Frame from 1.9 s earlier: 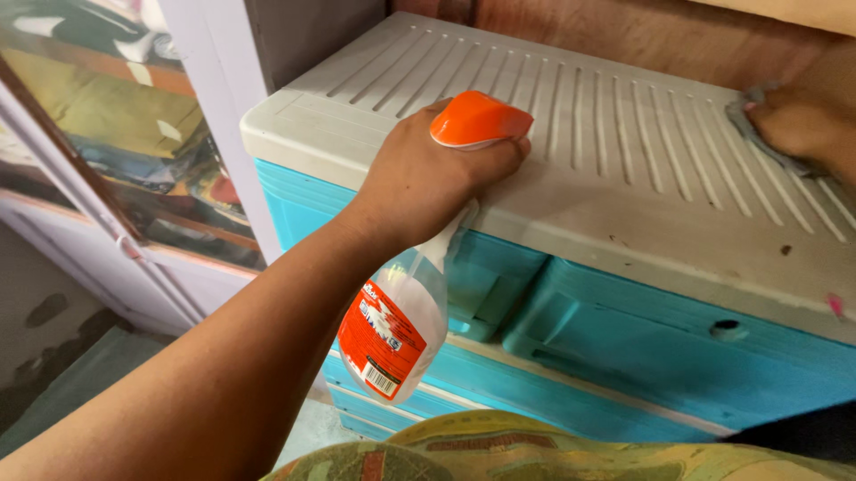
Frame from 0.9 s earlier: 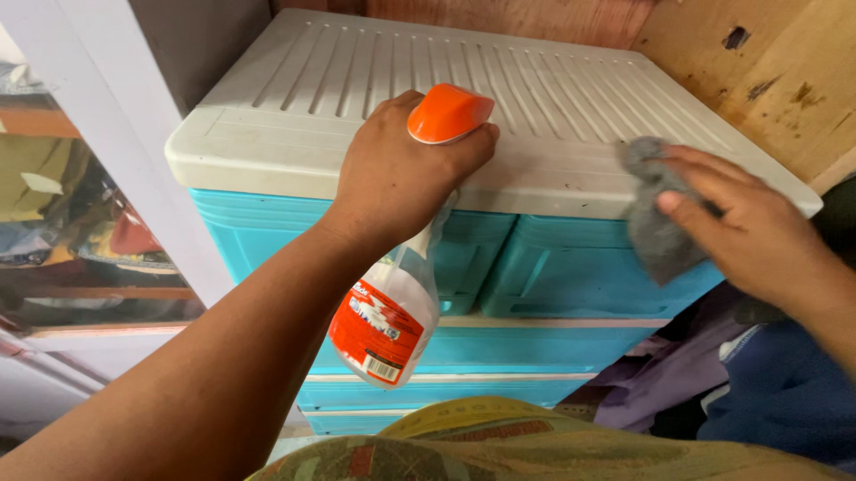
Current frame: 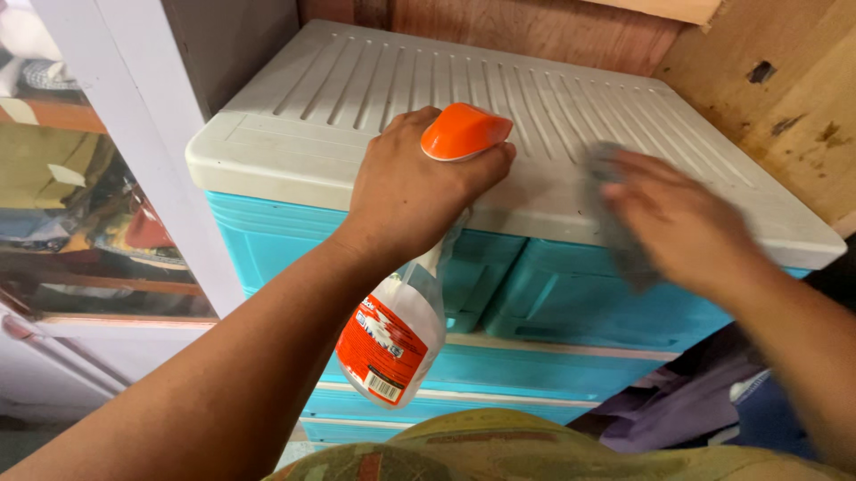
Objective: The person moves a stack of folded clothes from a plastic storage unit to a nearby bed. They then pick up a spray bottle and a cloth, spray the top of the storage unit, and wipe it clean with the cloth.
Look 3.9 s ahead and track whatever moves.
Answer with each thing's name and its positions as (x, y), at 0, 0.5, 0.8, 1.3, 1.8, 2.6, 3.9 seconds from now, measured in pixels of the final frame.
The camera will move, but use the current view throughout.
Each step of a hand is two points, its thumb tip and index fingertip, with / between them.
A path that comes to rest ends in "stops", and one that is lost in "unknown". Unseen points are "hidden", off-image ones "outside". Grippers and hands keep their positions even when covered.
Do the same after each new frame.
spray bottle with orange nozzle: (412, 283) (441, 273) (468, 285) (472, 283) (453, 303) (482, 286) (489, 295)
gray cleaning cloth: (615, 214) (634, 213) (646, 219) (682, 224) (727, 222) (650, 209) (638, 182)
left hand: (503, 155)/(481, 157) (543, 139)/(538, 119) (585, 152)/(565, 142) (596, 167)/(577, 163) (586, 196)/(543, 198) (587, 192)/(545, 197) (591, 197)/(552, 201)
right hand: (615, 192)/(611, 174) (526, 203)/(530, 186) (526, 240)/(535, 208) (696, 208)/(709, 199) (741, 181)/(738, 172) (639, 178)/(623, 137) (587, 133)/(583, 116)

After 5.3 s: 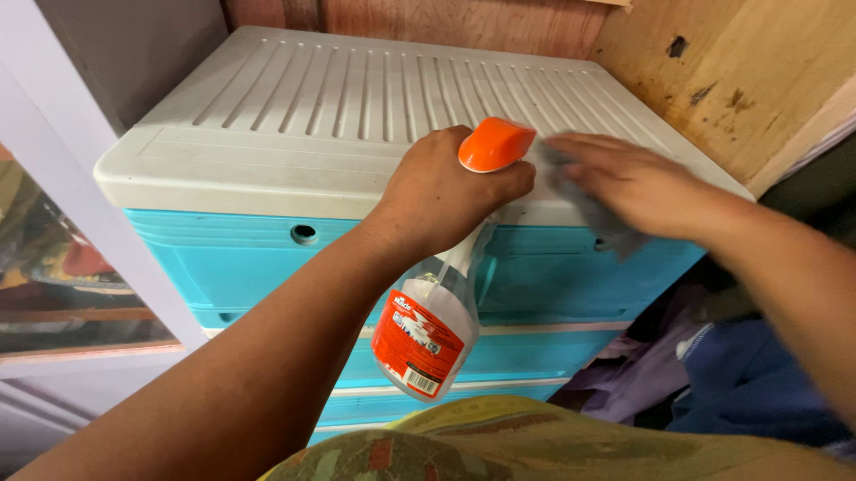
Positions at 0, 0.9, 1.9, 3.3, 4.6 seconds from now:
gray cleaning cloth: (591, 203) (654, 191) (528, 87) (606, 145) (573, 101)
right hand: (584, 173)/(565, 143) (626, 155)/(650, 109) (535, 100)/(523, 81) (556, 175)/(539, 164) (582, 107)/(570, 95)

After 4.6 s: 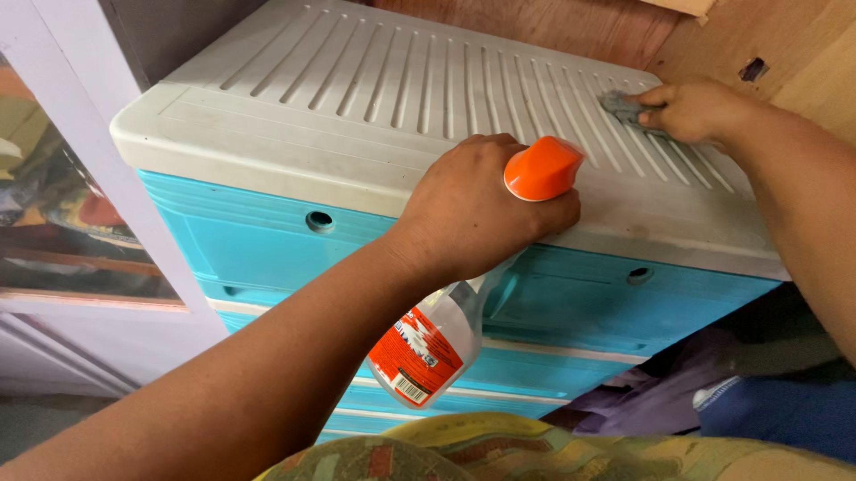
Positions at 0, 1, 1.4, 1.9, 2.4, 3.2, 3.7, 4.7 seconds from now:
spray bottle with orange nozzle: (453, 302) (457, 305) (457, 305) (457, 308) (458, 305) (385, 310) (376, 300) (378, 310)
gray cleaning cloth: (626, 111) (690, 142) (729, 185) (656, 126) (688, 165) (537, 186) (520, 90) (543, 130)
left hand: (568, 204)/(535, 198) (570, 208)/(532, 205) (573, 207)/(539, 201) (568, 207)/(535, 200) (568, 204)/(534, 199) (494, 175)/(474, 182) (480, 177)/(457, 180) (483, 185)/(449, 199)
right hand: (634, 120)/(623, 104) (694, 144)/(703, 133) (728, 191)/(754, 179) (656, 132)/(667, 111) (679, 169)/(686, 153) (551, 221)/(532, 183) (521, 96)/(533, 100) (542, 127)/(557, 141)

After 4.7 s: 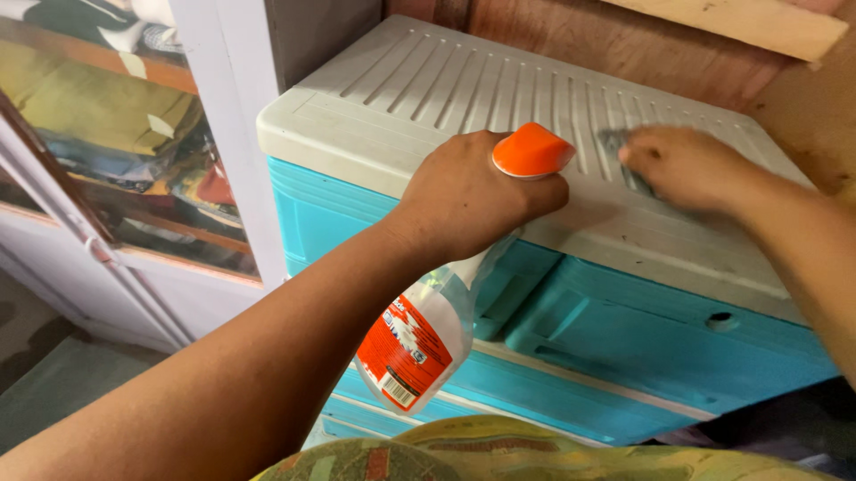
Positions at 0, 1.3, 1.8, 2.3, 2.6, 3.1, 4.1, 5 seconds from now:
spray bottle with orange nozzle: (439, 294) (450, 280) (443, 283) (446, 281) (445, 279) (449, 280) (452, 280) (447, 275)
gray cleaning cloth: (621, 155) (636, 163) (609, 90) (636, 164) (652, 163) (630, 106) (656, 125) (687, 168)
left hand: (554, 191)/(519, 203) (555, 189)/(525, 191) (551, 187)/(525, 186) (549, 185)/(524, 182) (551, 183)/(528, 179) (552, 183)/(525, 185) (552, 182)/(522, 185) (548, 182)/(523, 178)
right hand: (619, 152)/(634, 168) (641, 165)/(647, 157) (609, 90)/(616, 87) (653, 174)/(660, 180) (665, 166)/(670, 175) (628, 99)/(634, 91) (647, 110)/(646, 107) (686, 157)/(690, 157)

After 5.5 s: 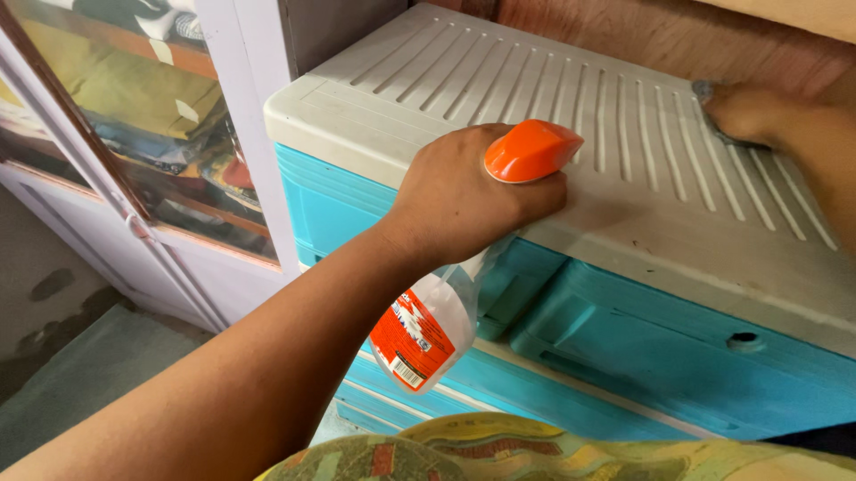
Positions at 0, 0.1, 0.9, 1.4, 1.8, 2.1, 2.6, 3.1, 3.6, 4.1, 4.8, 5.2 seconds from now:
spray bottle with orange nozzle: (448, 285) (446, 282) (449, 285) (451, 286) (449, 287) (454, 290) (447, 289) (453, 288) (453, 307) (468, 301) (493, 289) (474, 306)
gray cleaning cloth: (709, 111) (710, 113) (729, 135) (724, 129) (784, 220) (778, 193) (741, 119) (591, 168) (592, 89) (600, 91) (592, 80) (589, 64)
left hand: (558, 190)/(529, 187) (557, 190)/(529, 189) (560, 192)/(534, 191) (556, 189)/(529, 184) (551, 193)/(527, 190) (554, 194)/(532, 190) (549, 192)/(540, 175) (555, 191)/(550, 172) (566, 209)/(541, 202) (582, 194)/(548, 188) (585, 171)/(552, 176) (564, 180)/(530, 183)
right hand: (708, 97)/(722, 88) (714, 112)/(727, 105) (726, 123)/(731, 112) (723, 134)/(729, 131) (796, 229)/(806, 212) (788, 185)/(799, 185) (742, 114)/(750, 107) (614, 184)/(580, 162) (594, 91)/(590, 79) (611, 94)/(605, 83) (601, 74)/(589, 74) (604, 74)/(603, 75)

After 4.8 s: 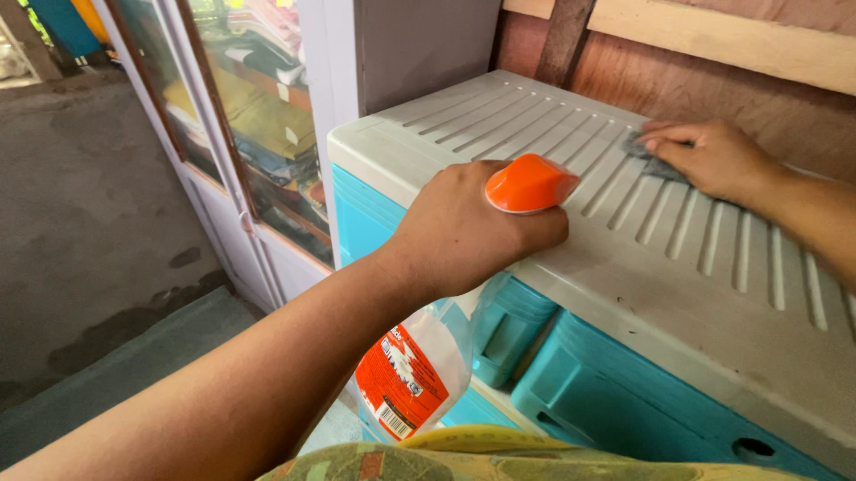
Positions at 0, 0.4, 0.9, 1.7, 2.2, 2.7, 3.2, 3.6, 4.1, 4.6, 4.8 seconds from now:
spray bottle with orange nozzle: (437, 323) (414, 334) (401, 330) (343, 317) (299, 323) (272, 297) (251, 272) (233, 265) (251, 281) (270, 272) (267, 277)
gray cleaning cloth: (649, 156) (651, 141) (572, 225) (524, 222) (476, 199) (533, 138) (525, 133) (526, 130) (546, 127) (426, 200) (484, 115)
left hand: (545, 228)/(520, 229) (521, 232)/(495, 231) (497, 248)/(489, 242) (438, 213)/(431, 211) (386, 205)/(379, 210) (335, 168)/(329, 179) (312, 159)/(318, 163) (299, 160)/(307, 162) (330, 177)/(333, 187) (346, 163)/(347, 163) (343, 164)/(352, 155)
right hand: (657, 150)/(649, 150) (665, 151)/(667, 153) (592, 243)/(561, 212) (534, 218)/(511, 182) (489, 198)/(469, 176) (529, 133)/(529, 121) (521, 128)/(523, 117) (522, 125)/(524, 115) (543, 108)/(545, 100) (419, 174)/(402, 155) (496, 126)/(481, 108)

